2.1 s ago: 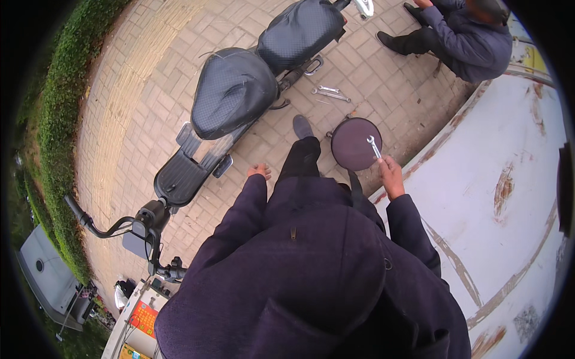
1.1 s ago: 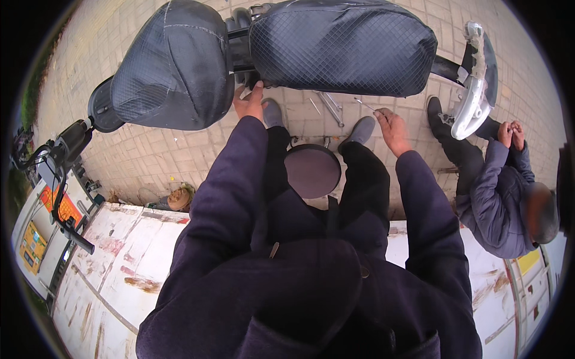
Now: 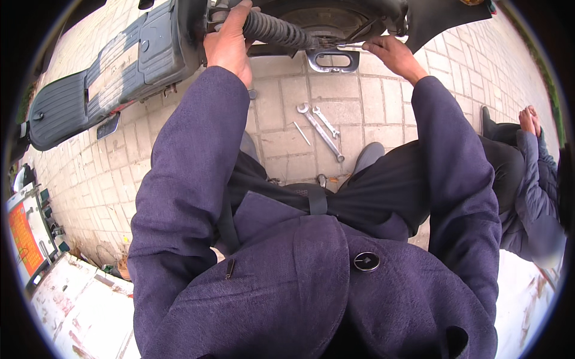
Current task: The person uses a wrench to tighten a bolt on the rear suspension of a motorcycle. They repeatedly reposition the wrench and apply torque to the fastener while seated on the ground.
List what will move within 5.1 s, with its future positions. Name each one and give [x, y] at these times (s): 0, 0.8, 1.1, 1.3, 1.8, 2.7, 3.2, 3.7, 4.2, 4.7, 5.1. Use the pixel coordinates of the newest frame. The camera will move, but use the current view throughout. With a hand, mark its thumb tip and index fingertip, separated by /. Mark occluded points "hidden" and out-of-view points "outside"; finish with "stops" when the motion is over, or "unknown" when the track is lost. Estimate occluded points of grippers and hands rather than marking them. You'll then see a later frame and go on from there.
silver open-end wrench: [353, 45] [358, 45] [357, 49] [357, 48] [358, 45] [357, 47] [363, 57] [361, 44] stops
right hand: [364, 47]/[365, 46] [370, 44]/[369, 48] [369, 47]/[367, 53] [371, 46]/[369, 52] [373, 41]/[371, 48] [372, 42]/[367, 48] [372, 66]/[370, 63] [376, 46]/[375, 41] [374, 45]/[374, 39] [371, 42]/[373, 36] [365, 43]/[376, 38]

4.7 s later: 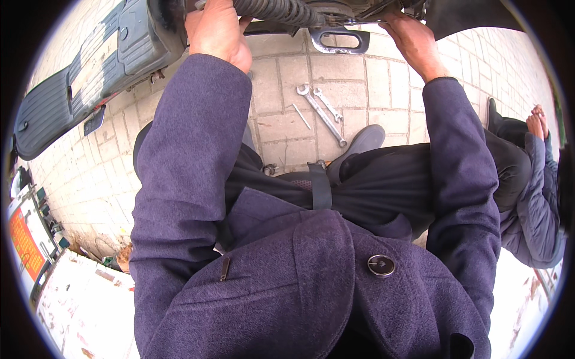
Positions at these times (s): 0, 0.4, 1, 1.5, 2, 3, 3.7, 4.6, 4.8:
silver open-end wrench: [368, 23] [368, 23] [369, 22] [369, 23] [368, 22] [364, 26] [376, 35] [367, 34] [365, 29]
right hand: [383, 23]/[386, 17] [376, 24]/[388, 19] [379, 25]/[390, 25] [378, 26]/[390, 23] [376, 24]/[387, 21] [368, 26]/[385, 33] [390, 45]/[387, 51] [382, 41]/[380, 36] [378, 35]/[377, 31]

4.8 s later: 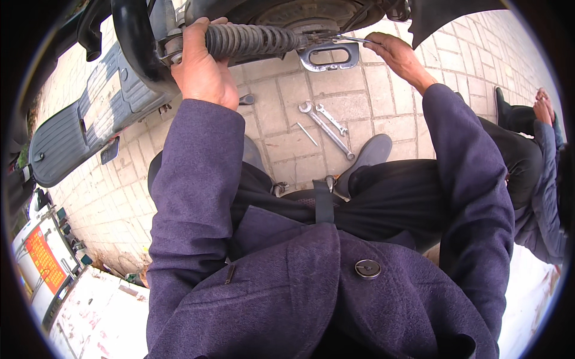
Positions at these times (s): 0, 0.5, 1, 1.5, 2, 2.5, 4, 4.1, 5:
silver open-end wrench: [354, 39] [354, 39] [352, 39] [353, 37] [350, 38] [349, 37] [337, 34] [335, 37] [349, 46]
right hand: [368, 44]/[367, 39] [369, 43]/[367, 36] [366, 44]/[366, 38] [365, 40]/[367, 35] [359, 39]/[367, 38] [354, 40]/[371, 41] [349, 25]/[353, 26] [346, 26]/[345, 26] [361, 36]/[367, 36]

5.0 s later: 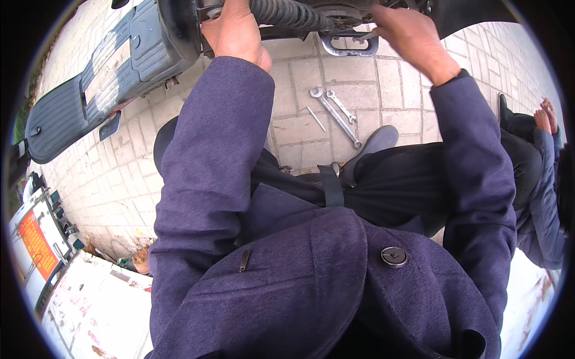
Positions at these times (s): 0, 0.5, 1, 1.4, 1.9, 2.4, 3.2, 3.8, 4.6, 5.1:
silver open-end wrench: [370, 35] [370, 44] [373, 36] [370, 29] [372, 27] [358, 23] [363, 26] [365, 26] [361, 28] [359, 29]
right hand: [383, 27]/[388, 28] [384, 48]/[380, 49] [390, 41]/[383, 44] [387, 34]/[380, 32] [383, 28]/[377, 23] [378, 29]/[378, 25] [382, 31]/[379, 24] [382, 33]/[379, 25] [375, 33]/[372, 26] [375, 35]/[374, 30]

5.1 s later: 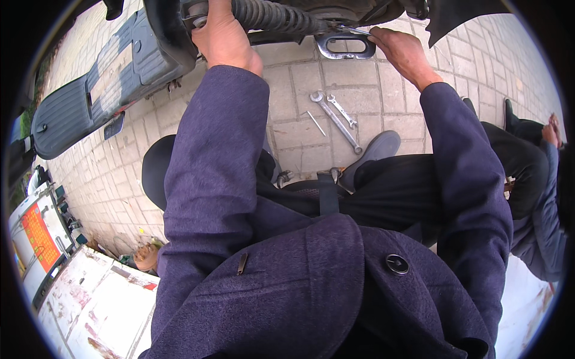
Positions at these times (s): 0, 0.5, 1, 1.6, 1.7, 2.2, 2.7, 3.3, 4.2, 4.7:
silver open-end wrench: [357, 31] [358, 28] [358, 25] [357, 24] [356, 23] [356, 23] [343, 22] [358, 25] stops
right hand: [373, 38]/[372, 32] [369, 33]/[371, 28] [372, 27]/[378, 26] [368, 24]/[384, 26] [368, 27]/[384, 25] [368, 23]/[383, 21] [360, 13]/[368, 14] [376, 26]/[384, 22] [375, 33]/[378, 28] [374, 29]/[375, 25]

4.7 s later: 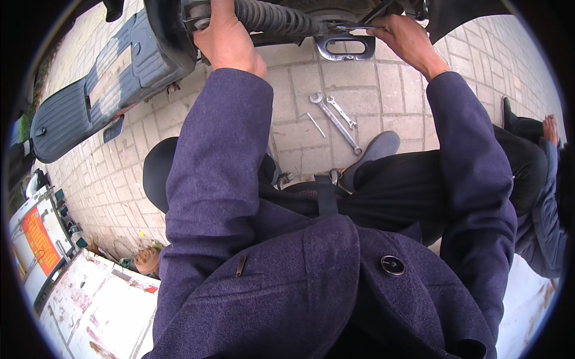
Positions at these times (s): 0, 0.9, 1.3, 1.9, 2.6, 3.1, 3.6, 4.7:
silver open-end wrench: [359, 27] [361, 28] [361, 29] [359, 27] [356, 27] [352, 28] [346, 30] [358, 29]
right hand: [373, 30]/[374, 26] [377, 30]/[375, 23] [381, 32]/[378, 24] [377, 33]/[373, 27] [369, 28]/[372, 23] [322, 29]/[326, 29] [365, 29]/[369, 27] [376, 34]/[373, 27]

